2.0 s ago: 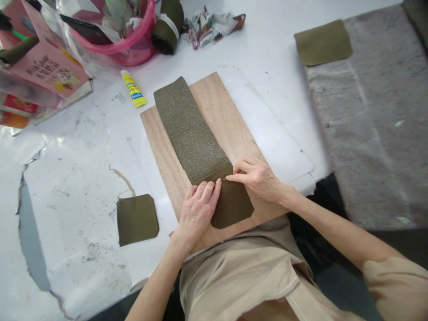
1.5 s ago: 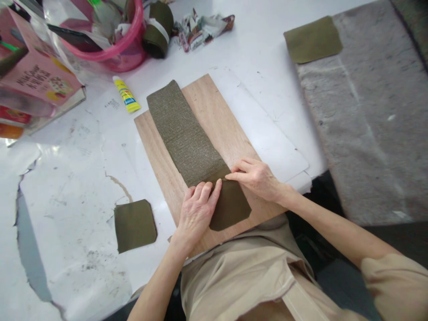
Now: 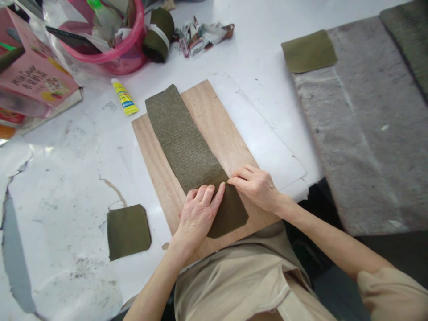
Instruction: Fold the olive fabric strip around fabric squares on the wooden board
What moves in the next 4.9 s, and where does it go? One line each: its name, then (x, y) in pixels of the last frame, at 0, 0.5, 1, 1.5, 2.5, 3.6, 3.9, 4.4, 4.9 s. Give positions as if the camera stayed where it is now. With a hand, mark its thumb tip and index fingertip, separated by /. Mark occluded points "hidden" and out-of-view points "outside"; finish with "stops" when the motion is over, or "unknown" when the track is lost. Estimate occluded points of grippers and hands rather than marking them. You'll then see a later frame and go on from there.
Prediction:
olive fabric square: (227, 211) (227, 210) (227, 210) (225, 210) (219, 216) (218, 224) (206, 228) (131, 229) (134, 226)
left hand: (211, 201)/(223, 185) (212, 199)/(224, 182) (211, 199)/(223, 184) (205, 205)/(212, 190) (198, 207)/(196, 197) (202, 207)/(207, 212) (189, 211)/(194, 216) (101, 237)/(112, 233) (104, 234)/(111, 231)
right hand: (235, 182)/(230, 183) (236, 181)/(231, 181) (236, 182)/(227, 179) (240, 186)/(228, 181) (223, 193)/(226, 193) (216, 189)/(212, 192) (214, 193)/(211, 196) (215, 200)/(213, 193) (216, 200)/(213, 193)

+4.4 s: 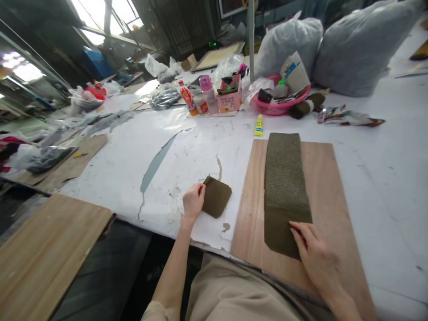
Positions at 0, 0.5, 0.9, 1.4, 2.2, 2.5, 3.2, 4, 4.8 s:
olive fabric square: (284, 235) (284, 235) (284, 235) (284, 234) (284, 269) (284, 268) (280, 264) (281, 264) (285, 266)
textured olive fabric strip: (285, 174) (285, 174) (285, 174) (285, 174) (284, 184) (284, 185) (285, 180) stops
left hand: (203, 187)/(205, 190) (201, 186)/(202, 188) (202, 188)/(201, 186) (256, 218)/(258, 212) (273, 262)/(272, 261) (273, 261)/(272, 261) (271, 241)/(269, 235) (270, 235)/(269, 229) (271, 234)/(271, 234)
right hand: (294, 231)/(290, 224) (295, 231)/(290, 224) (301, 232)/(292, 227) (297, 229)/(295, 223) (296, 260)/(296, 258) (295, 245)/(293, 240) (286, 238)/(286, 233) (286, 239)/(285, 243) (288, 241)/(286, 234)

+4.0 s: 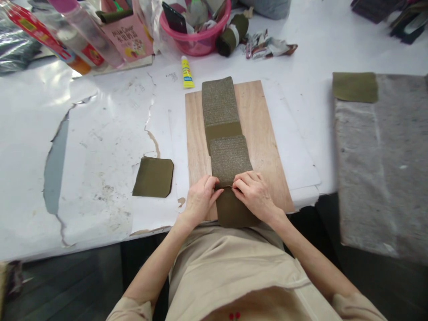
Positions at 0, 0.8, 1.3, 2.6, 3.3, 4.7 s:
left hand: (221, 189)/(220, 184) (222, 188)/(223, 187) (218, 190)/(221, 187) (215, 192)/(221, 187) (213, 195)/(221, 186) (221, 194)/(231, 183)
right hand: (234, 186)/(234, 189) (235, 188)/(234, 182) (236, 186)/(230, 185) (234, 187)/(224, 185) (233, 187)/(226, 186) (245, 187)/(239, 184)

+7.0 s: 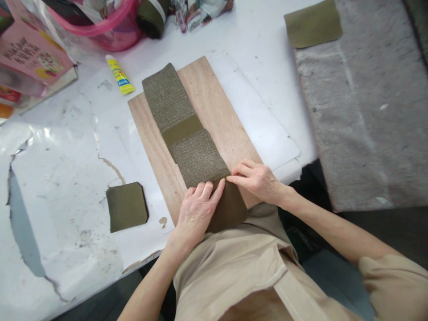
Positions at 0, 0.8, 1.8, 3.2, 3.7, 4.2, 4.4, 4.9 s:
olive fabric square: (227, 206) (227, 206) (228, 207) (220, 211) (223, 206) (152, 204) (129, 204) (131, 204)
left hand: (210, 197)/(222, 180) (211, 196)/(224, 180) (213, 195)/(227, 179) (202, 199)/(201, 189) (183, 204)/(182, 200) (118, 213)/(127, 205) (100, 213)/(103, 206) (110, 212)/(104, 208)
right hand: (236, 179)/(228, 179) (236, 179)/(231, 180) (239, 180)/(232, 178) (226, 189)/(228, 192) unknown

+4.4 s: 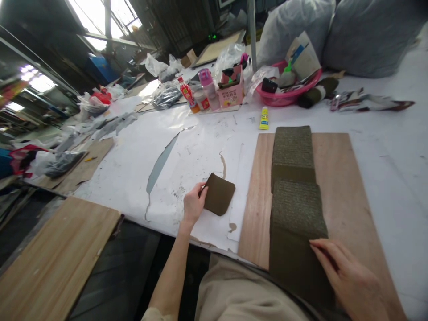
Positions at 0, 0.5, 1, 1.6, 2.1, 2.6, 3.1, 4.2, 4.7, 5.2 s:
left hand: (206, 188)/(208, 185) (207, 191)/(205, 185) (275, 232)/(279, 226) (281, 235)/(288, 224) (284, 236)/(281, 235) (284, 235)/(282, 230) (274, 231)/(280, 230) (270, 232)/(284, 229) (268, 234)/(281, 228) (277, 239)/(295, 232)
right hand: (318, 253)/(313, 246) (317, 248)/(309, 244) (306, 242)/(304, 243) (308, 243)/(305, 247) (328, 252)/(335, 252) (300, 239)/(295, 235) (304, 240)/(293, 232) stops

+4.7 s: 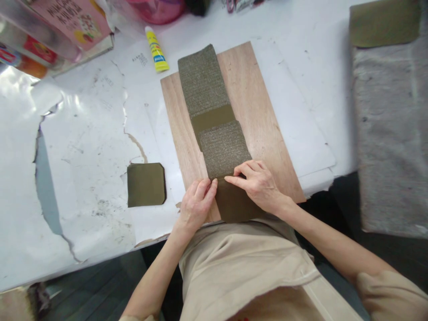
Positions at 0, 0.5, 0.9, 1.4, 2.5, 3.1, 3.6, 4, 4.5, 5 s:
olive fabric square: (237, 201) (241, 201) (242, 200) (244, 201) (247, 201) (248, 200) (244, 199) (240, 200) (242, 205) (241, 208)
left hand: (210, 191)/(218, 180) (218, 191)/(228, 177) (217, 191)/(227, 178) (221, 191)/(230, 177) (228, 187)/(243, 174) (233, 187)/(252, 172) (219, 193)/(228, 180) (213, 192)/(216, 186) (235, 188)/(235, 178) (225, 194)/(223, 187)
right hand: (235, 180)/(227, 178) (236, 179)/(227, 178) (242, 177)/(233, 177) (250, 177)/(240, 175) (261, 173)/(253, 173) (270, 174)/(258, 171) (264, 177)/(254, 173) (260, 174)/(254, 173) (249, 179)/(252, 184) (254, 190)/(251, 180)

